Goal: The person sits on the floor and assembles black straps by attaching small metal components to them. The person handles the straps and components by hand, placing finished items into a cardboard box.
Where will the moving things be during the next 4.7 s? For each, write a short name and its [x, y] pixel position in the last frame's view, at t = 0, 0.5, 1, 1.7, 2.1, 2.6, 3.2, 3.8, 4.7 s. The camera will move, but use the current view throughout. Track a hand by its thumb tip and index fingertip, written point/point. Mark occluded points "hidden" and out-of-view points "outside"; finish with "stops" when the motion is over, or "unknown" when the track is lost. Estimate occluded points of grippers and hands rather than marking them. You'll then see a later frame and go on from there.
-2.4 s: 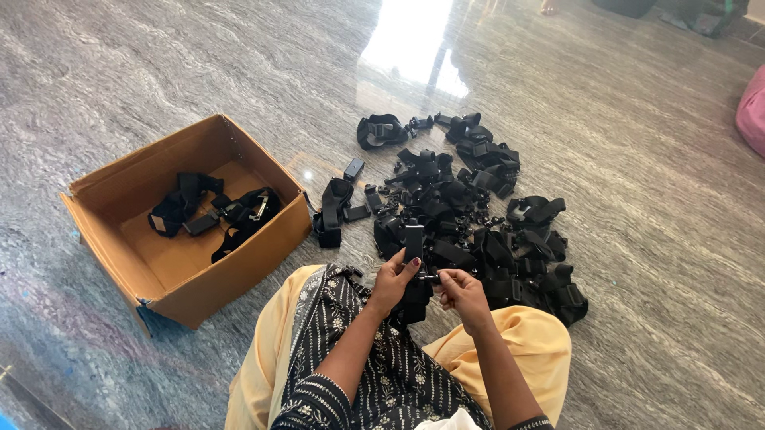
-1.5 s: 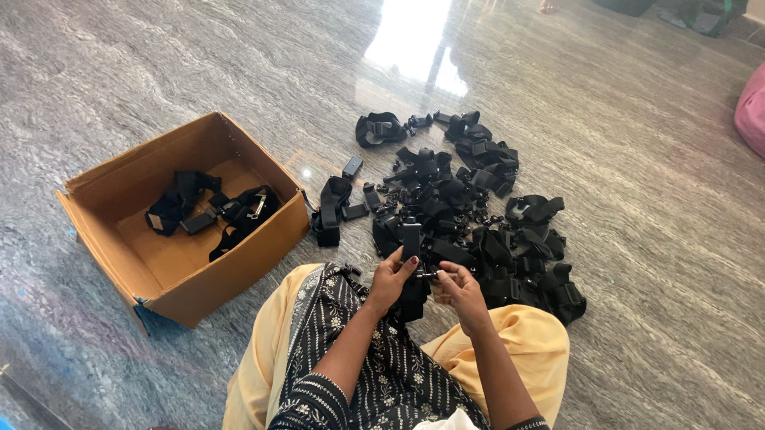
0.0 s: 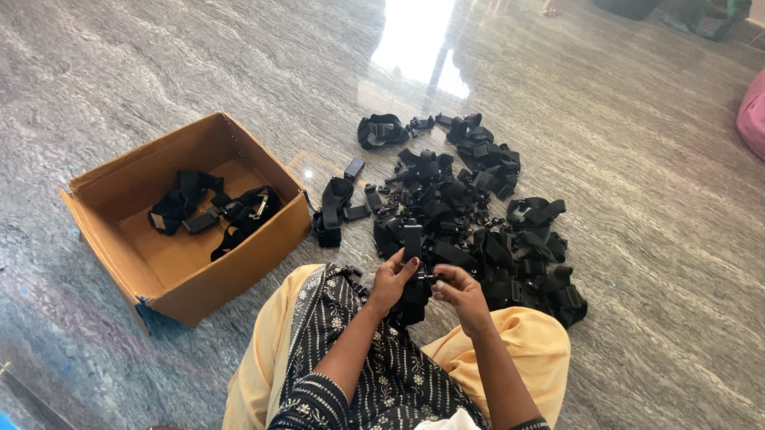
right hand: [440, 282]/[437, 269] [441, 272]/[434, 277] [443, 279]/[440, 269] [445, 276]/[440, 271] [440, 274]/[433, 269] [437, 279]/[434, 270] [433, 264]/[427, 275] [431, 276]/[429, 266] [430, 271]/[427, 277]

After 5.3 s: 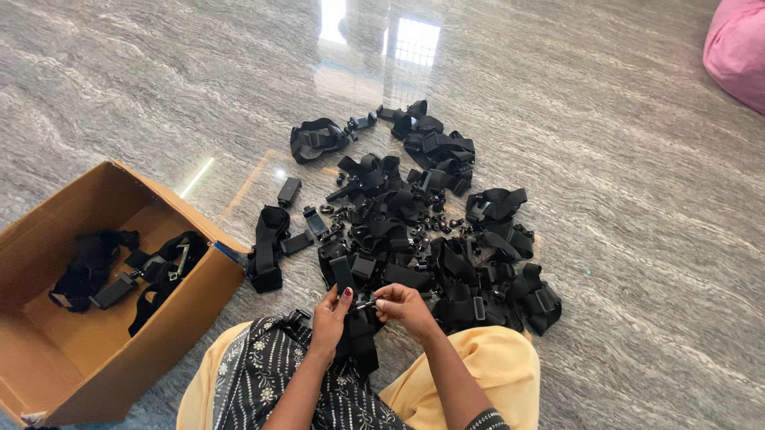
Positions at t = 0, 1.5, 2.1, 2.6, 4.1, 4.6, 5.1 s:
metal thumbscrew with black knob: [372, 302] [394, 295] hidden hidden hidden hidden hidden
left hand: [349, 291]/[352, 284] [348, 292]/[358, 290] [360, 299]/[364, 289] [369, 324]/[359, 288] [360, 319]/[356, 297] stops
right hand: [380, 302]/[377, 297] [401, 287]/[393, 281] [367, 300]/[363, 296] [382, 288]/[376, 296] [379, 293]/[370, 292] [377, 297]/[370, 291] [375, 298]/[371, 294]

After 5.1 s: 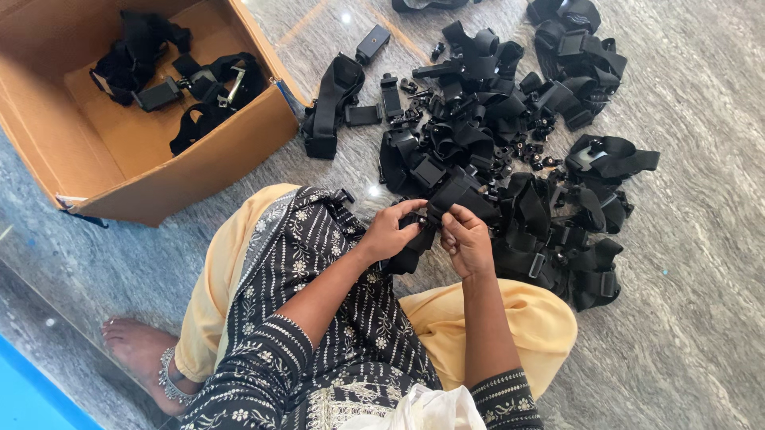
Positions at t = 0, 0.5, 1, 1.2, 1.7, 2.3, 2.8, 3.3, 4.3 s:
right hand: [448, 215]/[445, 208] [433, 219]/[429, 208] [433, 220]/[429, 210] [439, 218]/[431, 207] [431, 220]/[425, 210] [430, 215]/[424, 210] [429, 217]/[424, 212] stops

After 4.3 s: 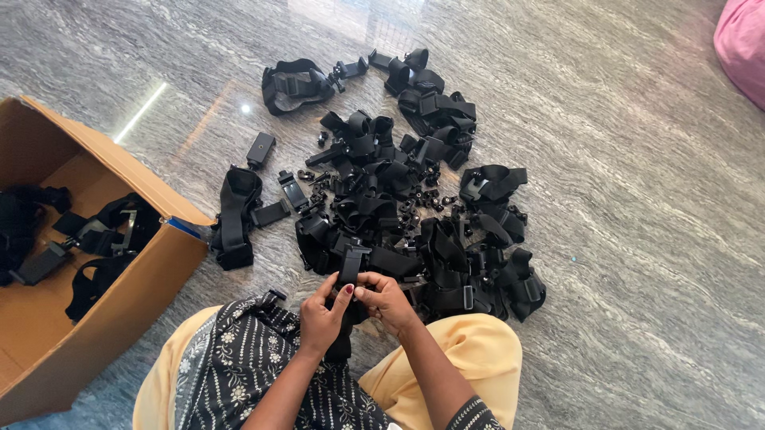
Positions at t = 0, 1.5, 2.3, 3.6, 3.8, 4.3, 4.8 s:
black head strap with phone clamp: [348, 300] [331, 284] stops
left hand: [350, 287]/[341, 273] [316, 262]/[332, 264] [312, 262]/[330, 266] [319, 264]/[330, 260] stops
right hand: [357, 289]/[351, 280] [358, 278]/[361, 271] [356, 284]/[352, 270] [361, 280]/[359, 266] [361, 276]/[360, 274] [361, 272]/[364, 276] [360, 276]/[354, 269]

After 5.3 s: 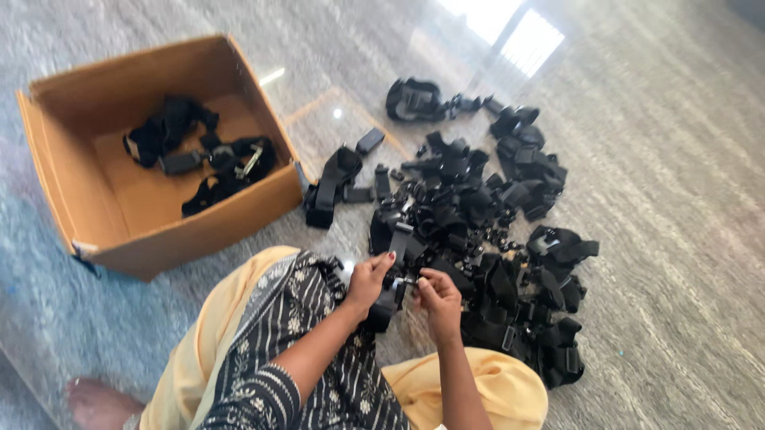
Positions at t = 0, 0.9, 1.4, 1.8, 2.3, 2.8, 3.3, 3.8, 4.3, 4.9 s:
right hand: [423, 281]/[421, 276] [423, 289]/[421, 282] [422, 287]/[421, 284] [426, 280]/[422, 296] [419, 284]/[416, 277] [423, 279]/[419, 293] [417, 288]/[415, 280] [425, 287]/[418, 281] [429, 278]/[424, 295] [423, 288]/[425, 275]

